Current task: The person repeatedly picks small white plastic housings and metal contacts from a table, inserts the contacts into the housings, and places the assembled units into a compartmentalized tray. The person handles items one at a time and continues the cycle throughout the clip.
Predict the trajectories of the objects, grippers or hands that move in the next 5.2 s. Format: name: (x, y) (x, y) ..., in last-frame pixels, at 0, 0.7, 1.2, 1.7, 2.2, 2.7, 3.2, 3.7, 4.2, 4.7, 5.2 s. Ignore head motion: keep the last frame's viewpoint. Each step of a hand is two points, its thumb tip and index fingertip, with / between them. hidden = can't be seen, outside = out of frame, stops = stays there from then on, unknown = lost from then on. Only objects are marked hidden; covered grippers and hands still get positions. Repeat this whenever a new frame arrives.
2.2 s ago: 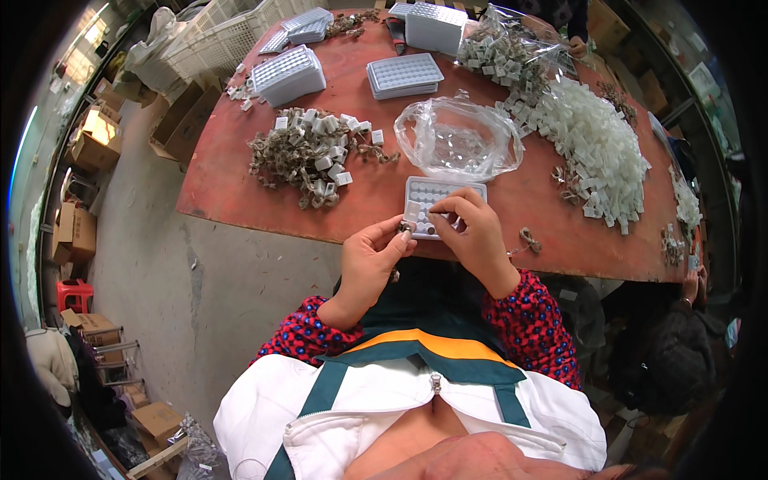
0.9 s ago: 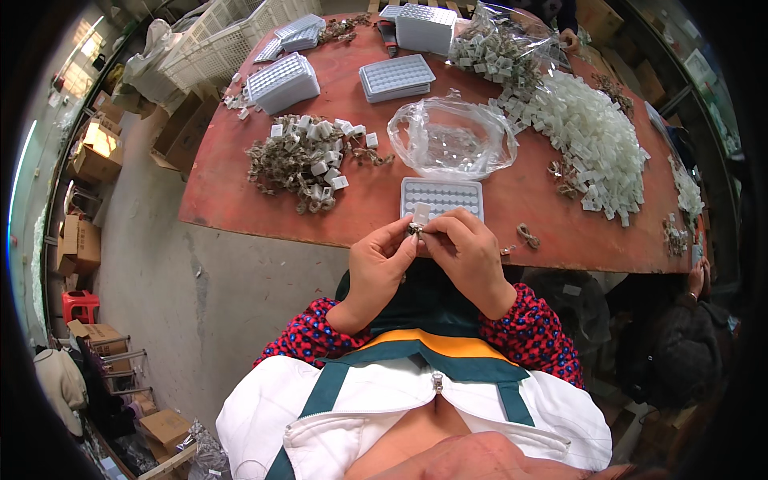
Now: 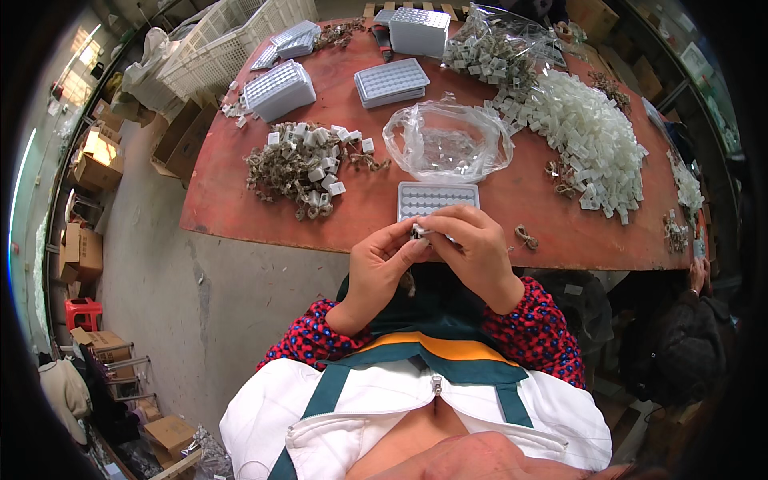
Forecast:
white plastic housing with wire: (419, 232) (417, 245) (409, 228) (406, 227) (417, 228) (412, 223) (418, 228) (414, 224) (422, 232) (430, 237) (434, 240)
left hand: (418, 244)/(419, 218) (415, 254)/(414, 226) (404, 234)/(408, 208) (385, 218)/(405, 206) (396, 219)/(419, 208) (392, 213)/(413, 204) (396, 218)/(418, 208) (394, 214)/(414, 206) (401, 222)/(425, 211) (414, 232)/(433, 216) (419, 234)/(435, 222)
right hand: (429, 236)/(425, 220) (426, 263)/(419, 245) (444, 161)/(444, 153) (453, 142)/(444, 136) (440, 227)/(443, 218) (465, 145)/(462, 139) (452, 199)/(454, 197) (466, 136)/(465, 140) (446, 228)/(448, 222) (443, 238)/(446, 228) (449, 242)/(448, 232)

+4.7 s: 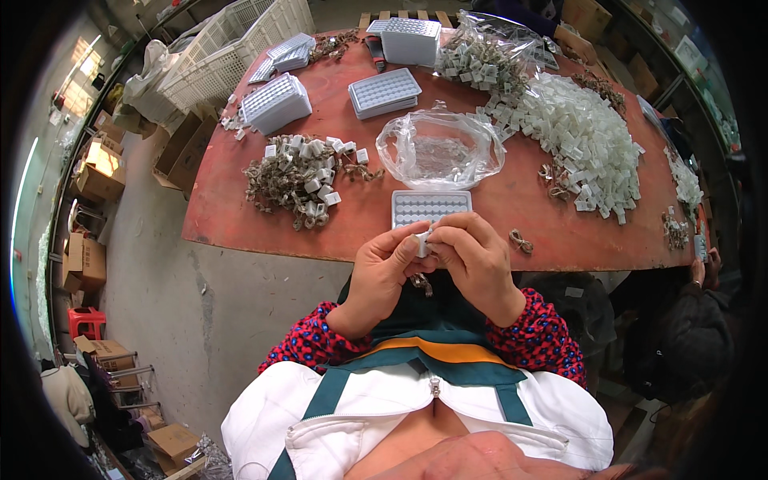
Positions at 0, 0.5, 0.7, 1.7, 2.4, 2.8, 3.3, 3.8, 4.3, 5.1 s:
white hinged plastic housing: hidden hidden hidden hidden hidden hidden (502, 224) (510, 221) (491, 212) (470, 234)
coiled wire with metal contact: (520, 242) (520, 242) (520, 242) (509, 244) (499, 266) (503, 257) (491, 263) (546, 259) (521, 257) (495, 267)
left hand: (407, 239)/(425, 223) (411, 241)/(428, 229) (411, 243)/(426, 231) (370, 184)/(369, 166) (480, 266)/(485, 258) (468, 267)/(471, 256) (480, 270)/(483, 260) (504, 218)/(510, 215) (483, 217)/(491, 211) (469, 254)/(475, 229)
right hand: (435, 244)/(438, 235) (441, 248)/(440, 238) (439, 253)/(438, 244) (502, 259)/(502, 242) (512, 261)/(511, 239) (545, 215)/(561, 193) (500, 276)/(504, 248) (548, 250)/(548, 240) (521, 237)/(520, 230) (484, 252)/(482, 243)

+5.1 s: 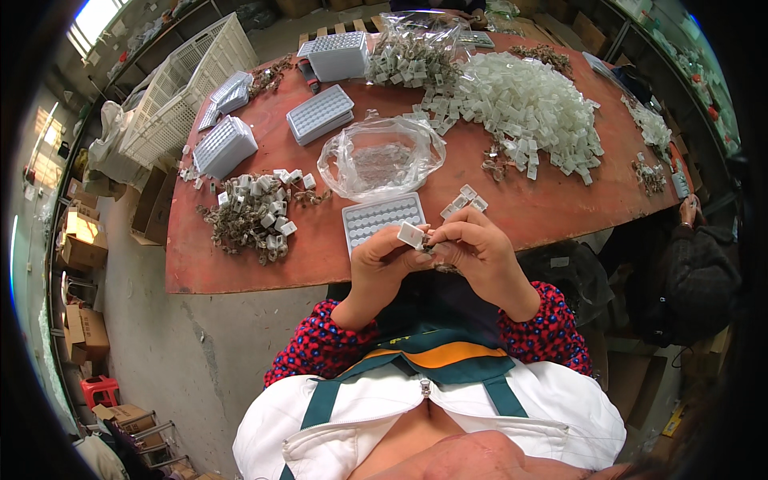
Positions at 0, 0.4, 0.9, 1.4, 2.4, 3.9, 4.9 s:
white hinged plastic housing: (414, 236) (402, 235) (400, 242) (403, 246) (392, 241) (326, 249) (315, 230)
coiled wire with metal contact: (445, 264) (449, 264) (453, 265) (455, 262) (412, 274) (348, 294) (338, 273)
empty white compartment tray: (383, 223) (383, 223) (383, 223) (383, 223) (383, 223) (371, 230) (308, 113)
left hand: (424, 255)/(425, 229) (414, 257)/(415, 229) (409, 261)/(408, 234) (411, 264)/(407, 239) (399, 260)/(397, 235) (327, 257)/(336, 246) (324, 242)/(325, 228)
right hand: (437, 250)/(432, 242) (428, 266)/(420, 242) (431, 262)/(432, 254) (433, 257)/(433, 252) (420, 270)/(418, 259) (388, 234)/(385, 217) (340, 101)/(337, 96)

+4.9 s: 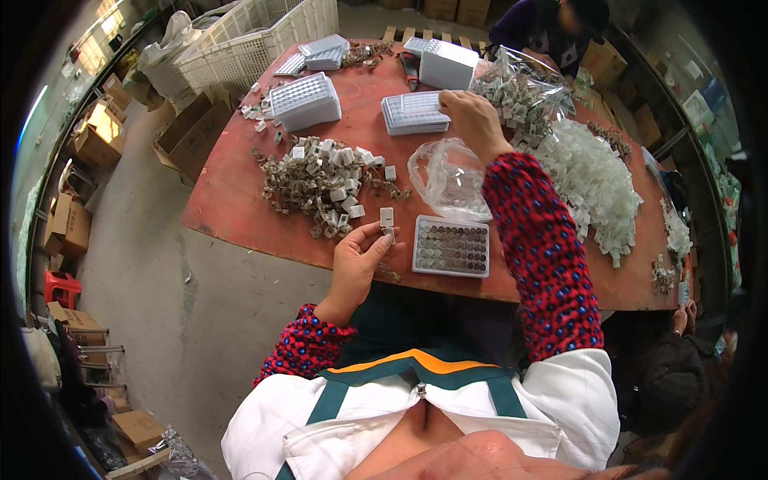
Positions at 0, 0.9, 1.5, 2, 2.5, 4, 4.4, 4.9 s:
white hinged plastic housing: (388, 223) (399, 243) (406, 250) (403, 246) (412, 249) (412, 248) (417, 251) (420, 272)
coiled wire with metal contact: (388, 271) (397, 292) (400, 296) (398, 293) (405, 297) (405, 297) (408, 300) (422, 307)
left hand: (386, 237)/(389, 224) (397, 261)/(396, 240) (404, 266)/(404, 249) (401, 262)/(400, 246) (408, 267)/(408, 248) (408, 264)/(409, 247) (413, 261)/(417, 246) (417, 283)/(420, 255)
right hand: (444, 110)/(444, 104) (427, 264)/(425, 254) (416, 274)/(416, 265) (431, 232)/(427, 223) (419, 265)/(423, 260) (421, 268)/(423, 256) (427, 248)/(429, 237) (430, 287)/(428, 269)

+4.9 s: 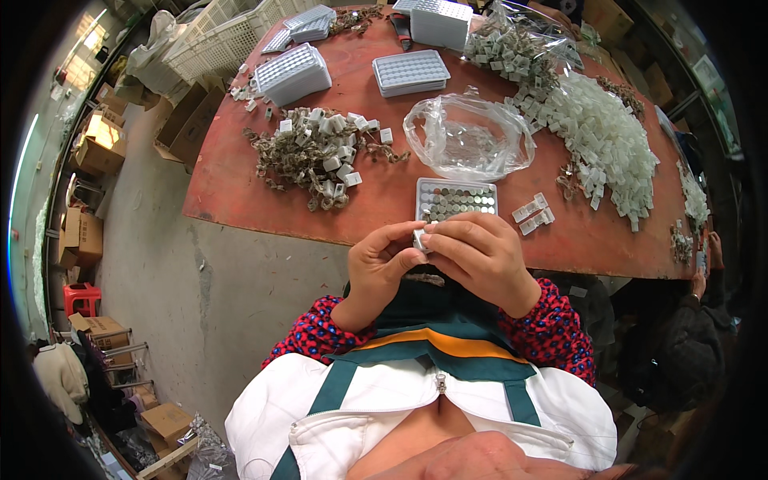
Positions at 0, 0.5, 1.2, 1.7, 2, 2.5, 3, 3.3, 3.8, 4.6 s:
white hinged plastic housing: (421, 240) (419, 229) (415, 229) (417, 225) (420, 226) (422, 223) (429, 229) (437, 235) (439, 242) hidden
coiled wire with metal contact: (425, 278) (426, 262) (418, 267) (420, 264) (423, 263) (428, 261) (434, 267) (436, 274) (433, 275) hidden
left hand: (419, 252)/(421, 221) (417, 238)/(420, 212) (414, 236)/(417, 213) (406, 224)/(417, 209) (400, 218)/(417, 208) (402, 214)/(420, 206) (408, 219)/(430, 209) (416, 229)/(438, 217) (426, 238)/(440, 225) (315, 130)/(297, 111)
right hand: (432, 256)/(428, 237) (461, 166)/(459, 153) (466, 141)/(465, 136) (474, 133)/(470, 131) (476, 136)/(475, 133) (490, 139)/(475, 140) (462, 208)/(460, 203) (455, 232)/(455, 224) (454, 245)/(454, 230) (525, 212)/(525, 200)

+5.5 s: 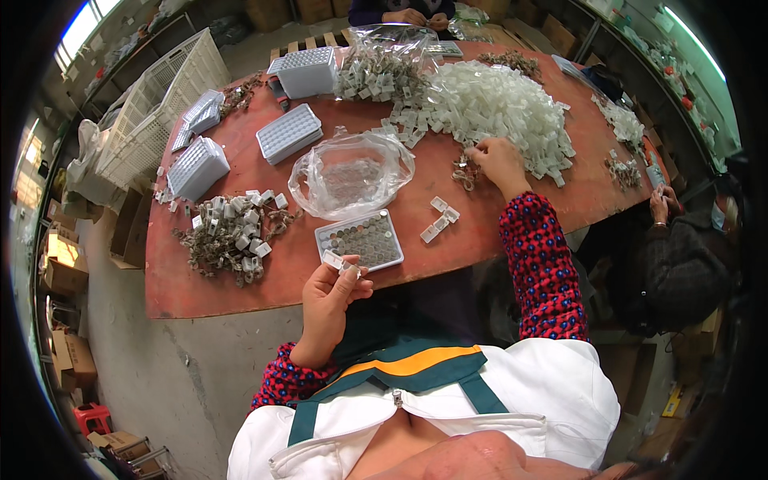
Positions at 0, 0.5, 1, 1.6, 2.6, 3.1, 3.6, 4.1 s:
white hinged plastic housing: (340, 263) (357, 253) (362, 275) (348, 277) (341, 292) (331, 285) (329, 274) (322, 280)
coiled wire with metal contact: (469, 160) (432, 179) (398, 244) (400, 279) (376, 307) (363, 316) (352, 310) (362, 305)
left hand: (348, 269)/(355, 256) (376, 254)/(383, 244) (392, 259)/(391, 245) (375, 268)/(380, 253) (374, 299)/(356, 267) (365, 296)/(353, 268) (352, 287)/(343, 261) (345, 295)/(336, 265)
right hand: (476, 148)/(483, 146) (444, 176)/(437, 178) (404, 222)/(399, 217) (406, 266)/(398, 257) (370, 285)/(369, 276) (368, 293)/(362, 282) (358, 305)/(355, 277) (360, 292)/(356, 290)

